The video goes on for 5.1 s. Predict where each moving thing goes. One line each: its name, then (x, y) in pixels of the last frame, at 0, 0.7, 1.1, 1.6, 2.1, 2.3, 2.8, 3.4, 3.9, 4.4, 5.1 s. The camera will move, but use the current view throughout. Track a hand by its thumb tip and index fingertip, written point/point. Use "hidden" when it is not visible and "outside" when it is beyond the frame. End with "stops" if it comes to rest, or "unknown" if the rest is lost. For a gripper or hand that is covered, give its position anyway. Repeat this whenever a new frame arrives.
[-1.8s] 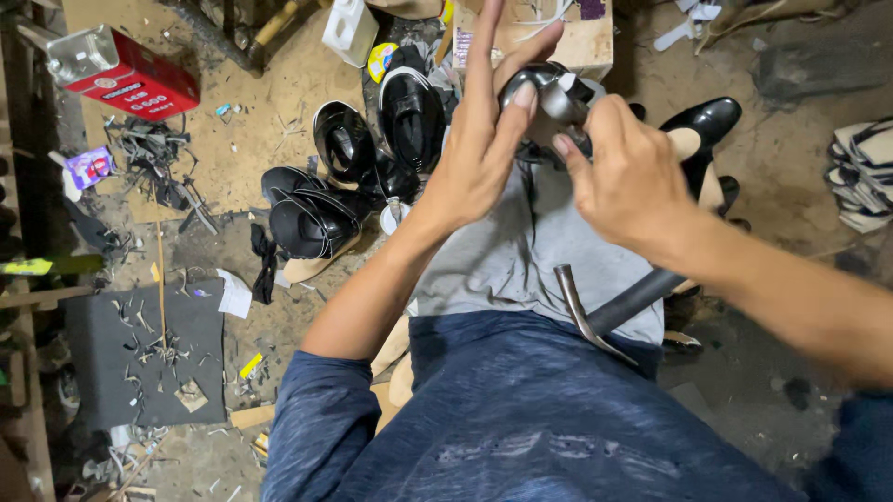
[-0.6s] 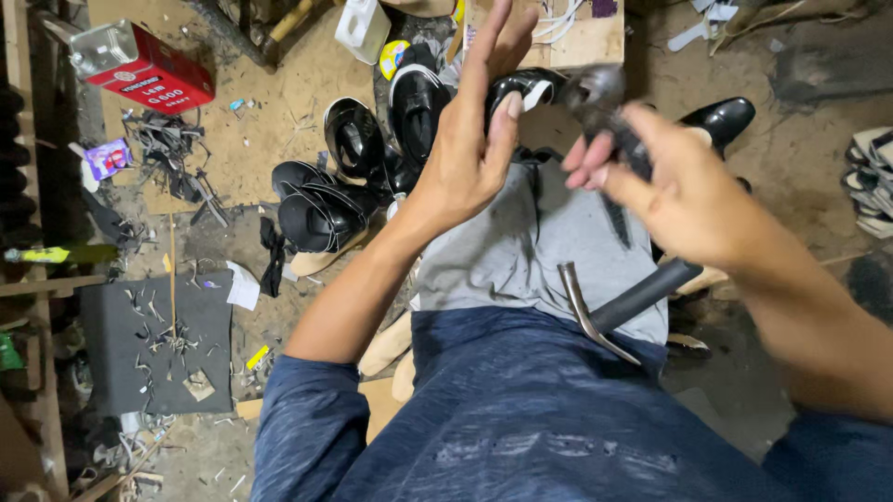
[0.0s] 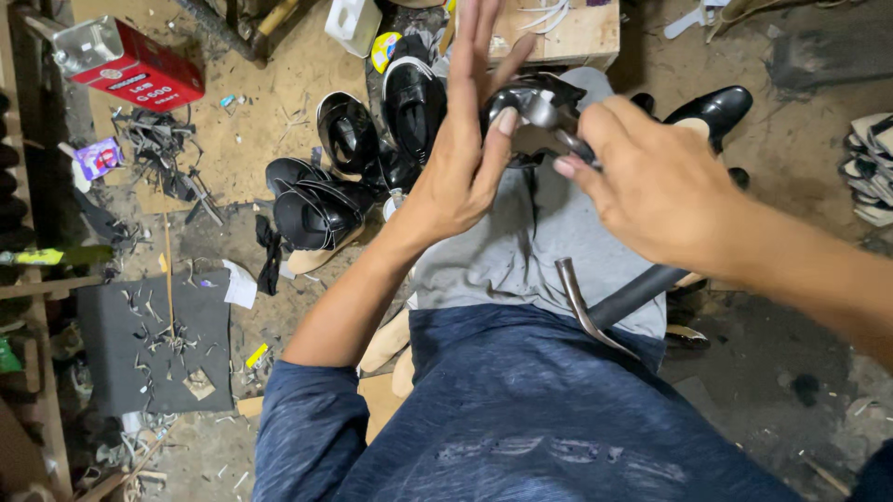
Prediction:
glossy black shoe on a wooden last: (530, 117) (517, 124) (521, 131) (515, 133) (511, 137) (503, 138) (499, 142) (484, 140) (498, 154) (558, 171) (552, 176)
metal pincers with black handles: (569, 137) (543, 140) (546, 148) (536, 157) (525, 167) (514, 176) (507, 182) (470, 210) (492, 307) stops
cobbler's hammer with black handle: (622, 301) (622, 301) (622, 301) (622, 301) (622, 301) (622, 301) (622, 301) (622, 301) (613, 303) outside (636, 157)
left hand: (509, 109)/(469, 10) (497, 109)/(464, 16) (485, 124)/(460, 35) (485, 132)/(464, 45) (473, 143)/(454, 65) (479, 141)/(459, 65) (467, 156)/(463, 100) (451, 168)/(450, 125) (500, 134)/(475, 88) (543, 45)/(595, 91) (535, 44)/(585, 88)
right hand: (576, 172)/(601, 145) (531, 160)/(557, 142) (562, 185)/(575, 163) (553, 186)/(566, 167) (527, 194)/(547, 178) (508, 195)/(534, 186) (499, 209)/(518, 202) (465, 244)/(480, 227) (633, 318)/(621, 276) (712, 251)/(718, 238) (601, 195)/(615, 199)

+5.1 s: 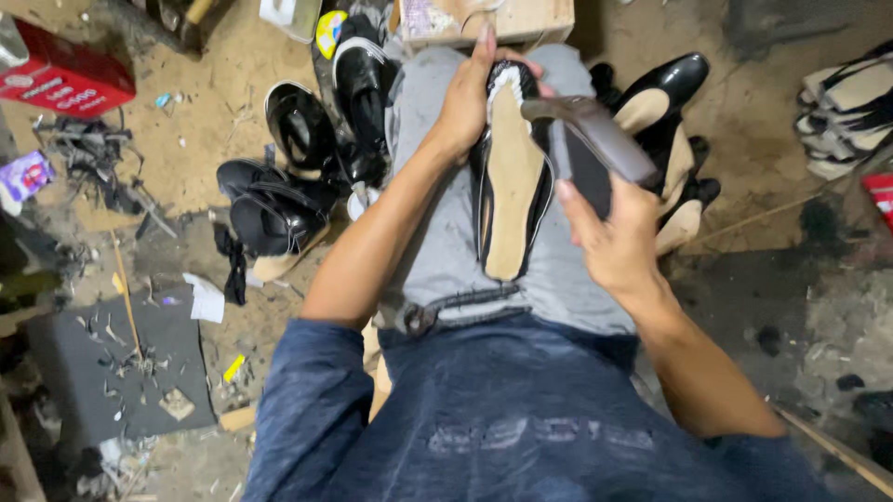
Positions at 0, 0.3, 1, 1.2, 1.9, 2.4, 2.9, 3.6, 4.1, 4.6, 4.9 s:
glossy black shoe on a wooden last: (512, 167) (512, 175) (515, 179) (514, 179) (518, 179) (519, 183) (518, 182) (507, 194) (473, 130) (465, 141) (453, 144)
cobbler's hammer with black handle: (589, 160) (579, 142) (591, 137) (580, 184) (693, 256) (615, 157) (597, 105) (639, 191) (746, 124) (587, 160) (558, 131)
left hand: (481, 30)/(537, 72) (484, 36)/(535, 74) (482, 47)/(535, 86) (483, 42)/(538, 83) (486, 44)/(538, 85) (490, 42)/(542, 85) (489, 43)/(541, 87) (510, 140)/(499, 118) (483, 130)/(470, 61) (467, 141)/(443, 90) (451, 146)/(422, 93)
right hand: (561, 187)/(575, 190) (555, 169)/(567, 133) (572, 171)/(576, 160) (585, 181)/(581, 197) (609, 203)/(610, 200) (594, 175)/(607, 146) (592, 133)/(606, 142) (599, 191)/(614, 185) (681, 154)/(705, 118) (576, 173)/(594, 121) (561, 143)/(563, 104)

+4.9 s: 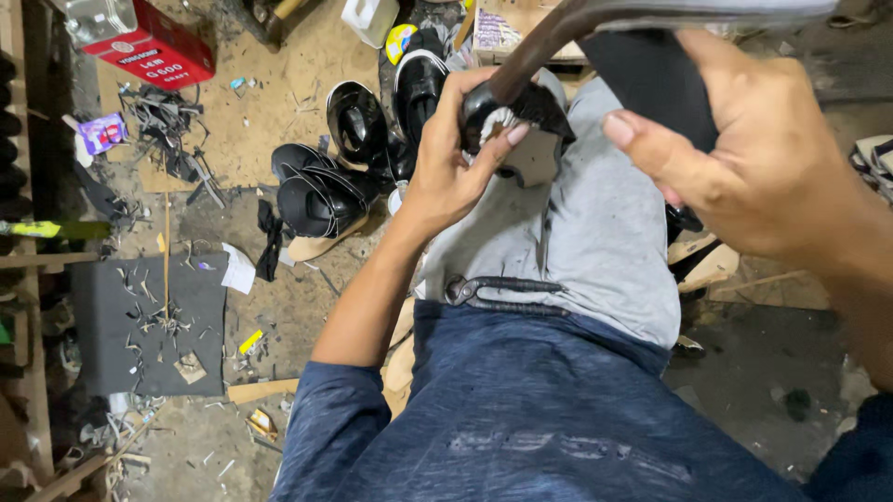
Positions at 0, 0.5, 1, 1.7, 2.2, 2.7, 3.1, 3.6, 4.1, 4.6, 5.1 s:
glossy black shoe on a wooden last: (519, 131) (487, 138) (473, 141) (487, 136) (531, 114) (538, 76) (514, 62) (567, 167) (619, 127) (585, 117) (601, 208)
cobbler's hammer with black handle: (649, 77) (611, 97) (640, 88) (648, 80) (684, 87) (788, 165) (626, 246) (621, 322) stops
left hand: (516, 132)/(500, 81) (479, 140)/(458, 95) (457, 138)/(434, 96) (485, 137)/(464, 89) (538, 113)/(519, 57) (547, 56)/outside (515, 62)/(488, 10) (514, 99)/(589, 67) (533, 160)/(558, 142) (545, 174)/(549, 135) (537, 194)/(559, 223)
right hand: (630, 123)/(634, 93) (596, 132)/(602, 134) (587, 137)/(594, 142) (609, 113)/(616, 116) (610, 135)/(644, 70) (661, 136)/(695, 98) (611, 258)/(605, 250) (628, 243)/(607, 187) (623, 223)/(653, 164) (537, 272)/(612, 199) (620, 234)/(662, 199)

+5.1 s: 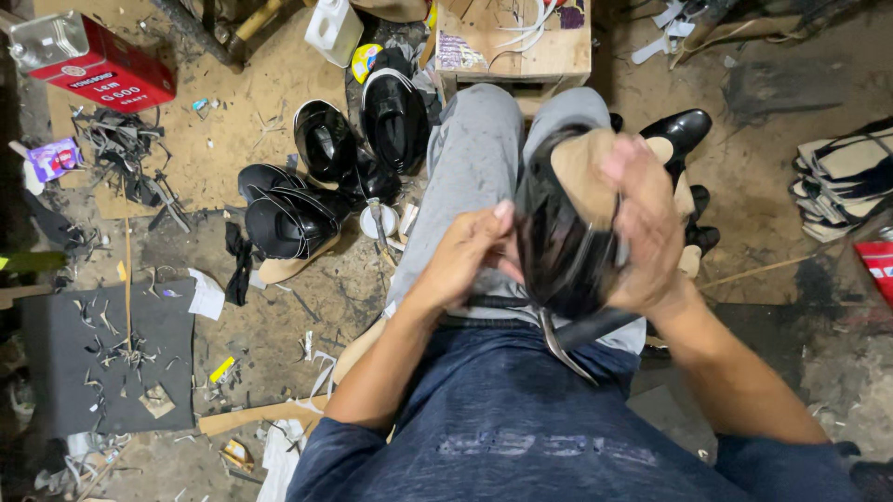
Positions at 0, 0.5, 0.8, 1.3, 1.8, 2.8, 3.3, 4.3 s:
glossy black shoe on a wooden last: (569, 220) (532, 189) (526, 192) (538, 175) (572, 173) (544, 156) (533, 152) (546, 164)
metal pincers with black handles: (486, 311) (486, 311) (467, 313) (619, 244) (648, 256) (582, 171) (559, 159) (524, 320)
left hand: (508, 209)/(530, 235) (548, 178)/(544, 101) (542, 167)/(536, 103) (546, 191)/(540, 106) (576, 216)/(589, 146) (549, 148)/(561, 78) (540, 146)/(550, 75) (519, 141)/(516, 142)
right hand: (588, 245)/(625, 212) (561, 213)/(578, 189) (477, 326)/(481, 300) (609, 289)/(607, 277) (633, 293)/(599, 274) (565, 191)/(564, 182) (537, 180)/(545, 179) (540, 146)/(563, 104)

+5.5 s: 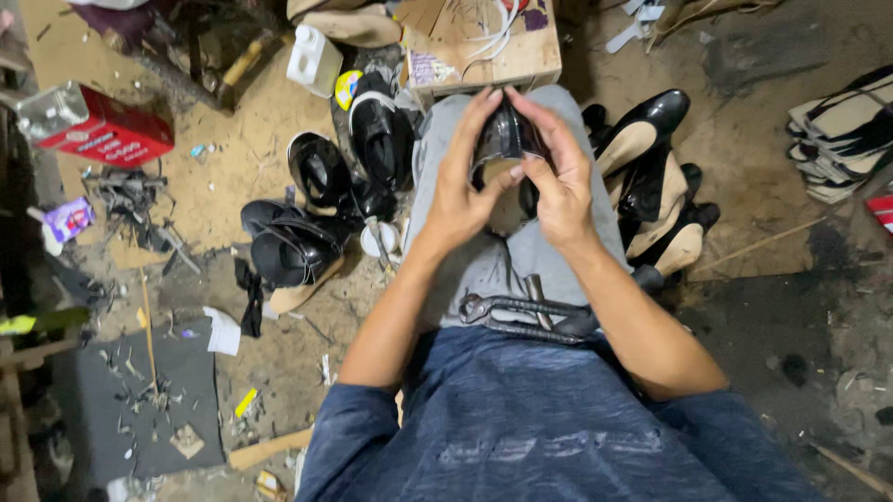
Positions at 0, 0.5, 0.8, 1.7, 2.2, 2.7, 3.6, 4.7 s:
glossy black shoe on a wooden last: (507, 162) (478, 180) (481, 193) (518, 138) (522, 132) (511, 130) (496, 141) (505, 129)
metal pincers with black handles: (522, 315) (522, 315) (522, 315) (490, 314) (544, 217) (548, 161) (501, 203) (538, 152)
left hand: (517, 166)/(494, 95) (504, 202)/(432, 121) (517, 228)/(422, 147) (465, 164)/(434, 135) (486, 154)/(503, 105) (489, 154)/(493, 105) (453, 189)/(474, 144) (489, 158)/(486, 101)
right hand: (522, 148)/(523, 92) (502, 212)/(513, 167) (510, 233)/(530, 201) (497, 326)/(500, 299) (525, 225)/(535, 215) (532, 173)/(540, 174) (497, 226)/(513, 215) (563, 177)/(559, 163)

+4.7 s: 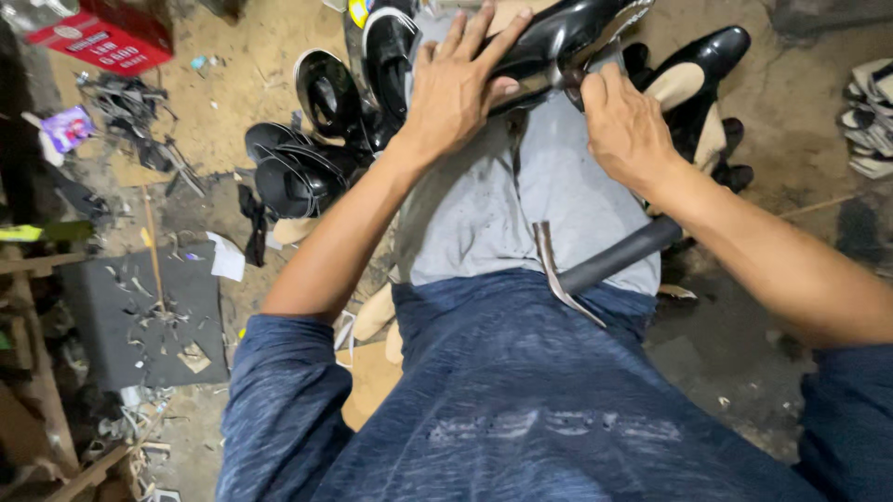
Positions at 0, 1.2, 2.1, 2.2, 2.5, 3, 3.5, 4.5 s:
glossy black shoe on a wooden last: (541, 50) (542, 31) (557, 50) (558, 47) (558, 60) (559, 63) (556, 49) (539, 48)
metal pincers with black handles: (575, 81) (591, 67) (564, 188) (545, 250) (552, 264) stops
cobbler's hammer with black handle: (603, 265) (603, 265) (603, 265) (603, 265) (596, 274) (741, 256) (684, 54) (663, 130)
left hand: (519, 84)/(524, 13) (553, 42)/outside (584, 35)/(570, 5) (587, 32)/outside (600, 34)/(576, 9) (547, 92)/(573, 0) (551, 70)/(574, 2) (481, 68)/(480, 21)
right hand: (597, 114)/(596, 97) (612, 94)/(609, 77) (575, 219)/(568, 197) (566, 265)/(556, 238) (607, 301)/(590, 254) (724, 300)/(720, 265) (642, 86)/(659, 77) (593, 99)/(591, 99)

